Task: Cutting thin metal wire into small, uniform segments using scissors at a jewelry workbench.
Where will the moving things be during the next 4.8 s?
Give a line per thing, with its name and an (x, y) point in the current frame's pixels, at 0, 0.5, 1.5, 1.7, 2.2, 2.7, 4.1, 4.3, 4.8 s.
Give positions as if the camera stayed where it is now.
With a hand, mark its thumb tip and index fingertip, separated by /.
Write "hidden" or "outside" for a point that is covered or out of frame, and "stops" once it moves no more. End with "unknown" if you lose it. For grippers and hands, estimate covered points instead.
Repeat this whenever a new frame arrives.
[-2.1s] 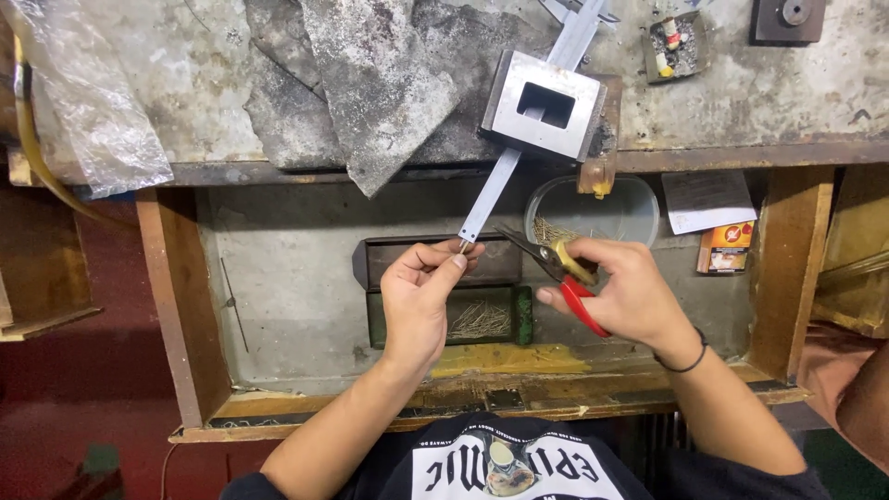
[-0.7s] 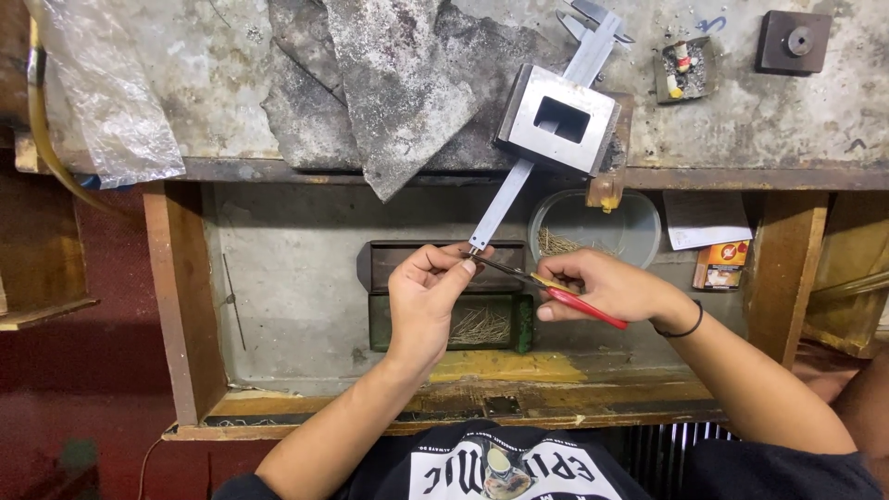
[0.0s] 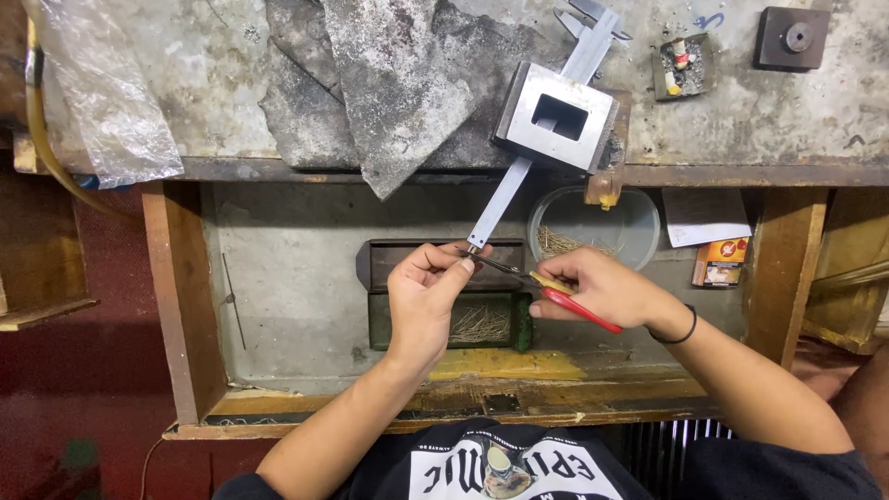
scissors with red and yellow handles: (542, 286) (529, 321) (542, 309) (569, 312) (696, 315) (750, 310) (755, 296) (728, 277) (696, 254)
small bunch of thin wires: (471, 254) (463, 290) (460, 302) hidden hidden hidden hidden hidden hidden
left hand: (471, 263)/(466, 268) (467, 296)/(458, 303) (461, 309)/(456, 307) (484, 324)/(480, 322) (565, 260)/(573, 263) (555, 228)/(558, 241) (575, 235)/(583, 241) (590, 239)/(594, 240) (631, 252)/(633, 247)
right hand: (530, 311)/(560, 303) (526, 342)/(552, 338) (532, 330)/(566, 338) (559, 334)/(593, 339) (660, 339)/(673, 338) (710, 326)/(706, 327) (708, 304)/(707, 307) (687, 282)/(704, 283) (660, 260)/(674, 258)

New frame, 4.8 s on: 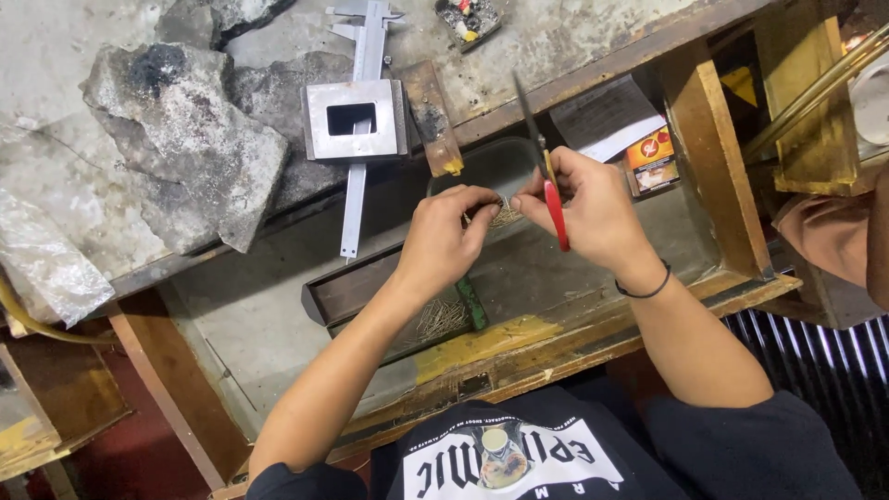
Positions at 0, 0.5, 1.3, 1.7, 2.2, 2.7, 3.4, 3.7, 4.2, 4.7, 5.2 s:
scissors with red and yellow handles: (549, 181) (529, 195) (515, 240) (520, 239) (506, 242) (527, 234) (516, 241) (541, 198) (524, 218) (420, 270) (389, 258)
small bunch of thin wires: (499, 206) (498, 207) (495, 204) (493, 201) (492, 205) (488, 201) (486, 207) (487, 215) (468, 255) (385, 307) (354, 292)
left hand: (492, 205)/(499, 198) (495, 206)/(503, 196) (492, 208)/(498, 192) (489, 199)/(489, 179) (492, 205)/(500, 191) (485, 208)/(485, 194) (482, 214)/(488, 204) (481, 220)/(492, 213) (466, 266)/(465, 263) (381, 316)/(385, 309) (359, 300)/(362, 304)
right hand: (518, 201)/(531, 194) (507, 199)/(523, 196) (480, 222)/(505, 221) (484, 220)/(506, 217) (475, 221)/(496, 220) (482, 224)/(508, 217) (479, 227)/(501, 226) (488, 215)/(514, 204) (473, 244)/(494, 232) (383, 299)/(398, 284) (350, 288)/(368, 272)

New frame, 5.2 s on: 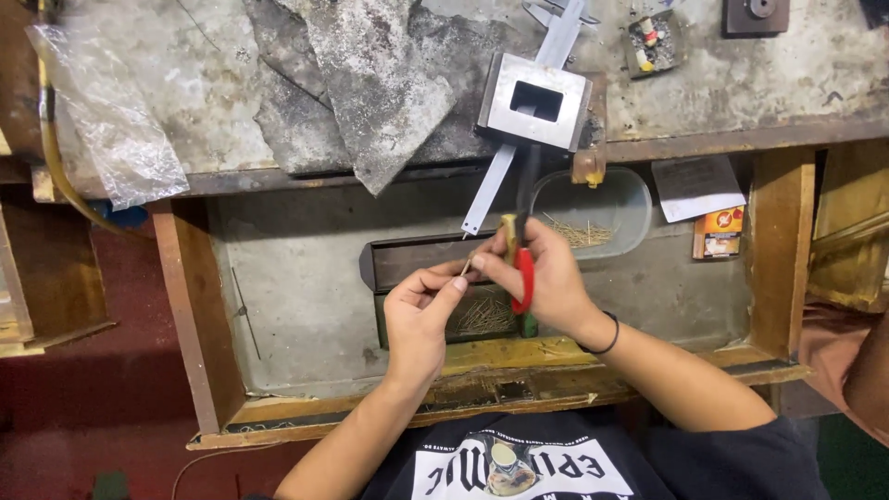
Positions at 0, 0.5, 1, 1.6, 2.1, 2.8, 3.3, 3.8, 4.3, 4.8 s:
scissors with red and yellow handles: (521, 247) (580, 237) (575, 237) (596, 246) (577, 254) (571, 264) (562, 284) (549, 276) (542, 274) (537, 271)
small bunch of thin wires: (465, 269) (465, 245) stops
left hand: (464, 278)/(464, 283) (465, 256)/(461, 263) (466, 252)/(459, 259) stops
right hand: (469, 265)/(490, 254) (531, 252)/(551, 248) (528, 256)/(548, 250) (574, 258)/(599, 239) (566, 272)/(584, 252) (562, 284)/(578, 263) (562, 312)/(575, 297) (545, 304)/(556, 292) (537, 305)/(549, 292) (531, 301)/(541, 289)

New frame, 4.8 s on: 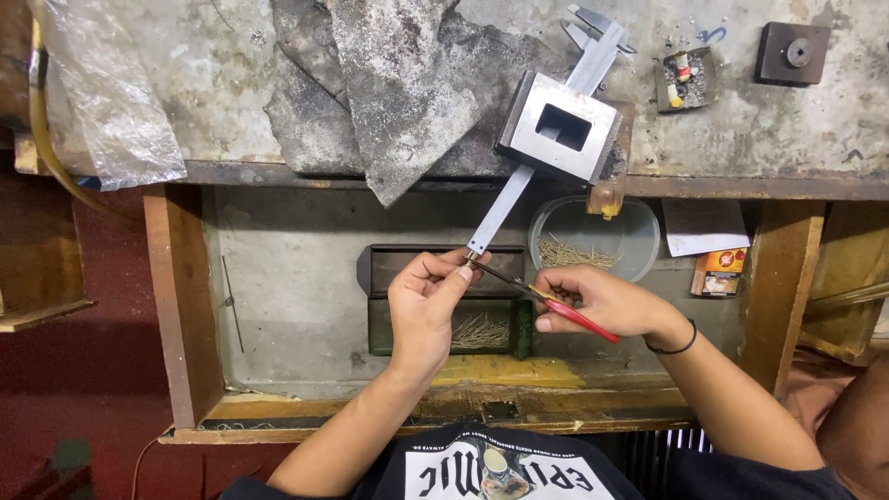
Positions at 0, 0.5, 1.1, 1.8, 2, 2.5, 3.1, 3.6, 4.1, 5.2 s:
scissors with red and yellow handles: (542, 296) (541, 296) (538, 295) (527, 330) (523, 330) (526, 333) (575, 335) (719, 339) (790, 327) (802, 312)
small bunch of thin wires: (471, 260) (471, 260) (470, 260) (466, 295) (461, 296) (461, 304) hidden hidden hidden hidden
left hand: (470, 271)/(463, 275) (470, 271)/(463, 275) (471, 271)/(464, 275) (468, 299)/(458, 307) (464, 301)/(454, 307) (462, 308)/(456, 313) (485, 330)/(482, 330) (564, 308)/(577, 298) (565, 240)/(574, 251) (592, 259)/(594, 257)
right hand: (533, 326)/(544, 314) (531, 323)/(541, 312) (526, 320)/(545, 314) (518, 349)/(543, 348) (516, 353)/(539, 353) (523, 353)/(544, 358) (573, 357)/(606, 356) (683, 353)/(692, 352) (748, 332)/(740, 328) (752, 319)/(744, 320)

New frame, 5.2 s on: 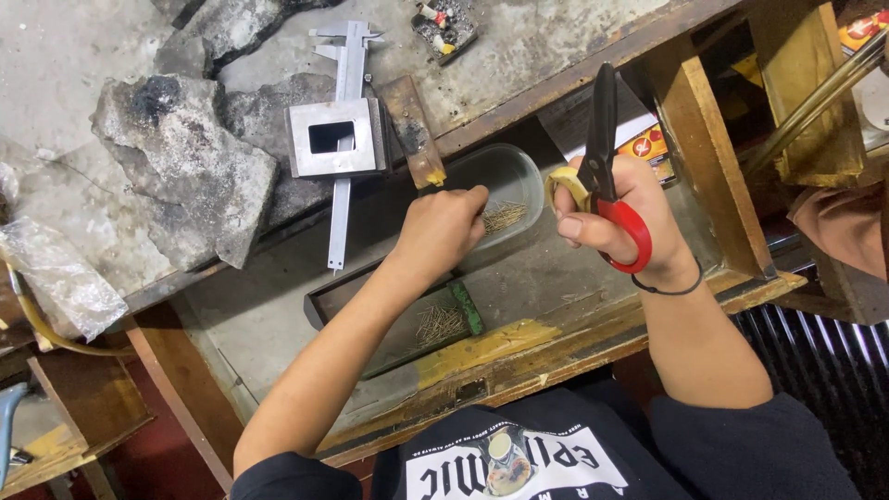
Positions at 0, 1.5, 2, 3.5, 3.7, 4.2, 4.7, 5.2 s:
scissors with red and yellow handles: (600, 192) (488, 263) (497, 268) (473, 277) (433, 289) (374, 273) (426, 231) (427, 233)
small bunch of thin wires: hidden (479, 228) (478, 231) (429, 286) (390, 308) (346, 308) (335, 283) (335, 277)
left hand: (474, 221)/(476, 217) (479, 229)/(489, 223) (475, 230)/(482, 221) (424, 292)/(437, 281) (386, 317)/(389, 309) (348, 316)/(352, 318) (337, 291)/(337, 300) (337, 285)/(334, 293)
right hand: (551, 223)/(559, 225) (459, 251)/(466, 218) (466, 250)/(487, 248) (433, 283)/(453, 274) (397, 300)/(409, 289) (347, 302)/(358, 285) (396, 255)/(410, 241) (396, 256)/(410, 245)

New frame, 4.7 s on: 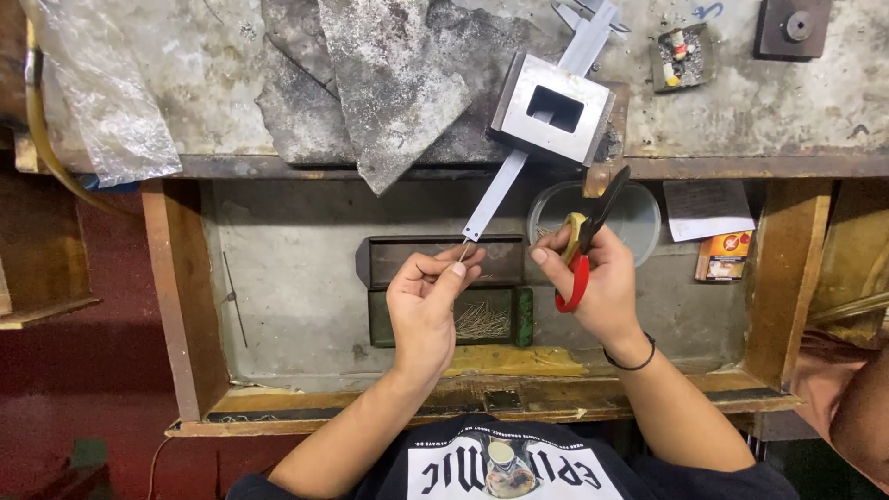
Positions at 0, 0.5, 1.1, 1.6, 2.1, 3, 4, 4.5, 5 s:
scissors with red and yellow handles: (582, 246) (583, 248) (582, 249) (579, 280) (554, 293) (543, 290) (536, 290) (520, 322) (516, 321)
small bunch of thin wires: (463, 254) (465, 249) (466, 249) (464, 248) (467, 249) (465, 249) (465, 253) (453, 289) (456, 291)
left hand: (462, 264)/(457, 273) (464, 258)/(455, 264) (464, 258)/(457, 262) (462, 256)/(458, 261) (464, 258)/(457, 263) (462, 259)/(456, 264) (463, 266)/(457, 271) (457, 292)/(447, 301) (458, 296)/(452, 301)
right hand: (535, 253)/(554, 246) (535, 255)/(554, 250) (535, 257)/(555, 252) (567, 306)/(588, 284) (545, 324)/(564, 311) (532, 317)/(550, 305) (523, 317)/(552, 310) (512, 339)/(539, 341) (503, 340)/(533, 348)

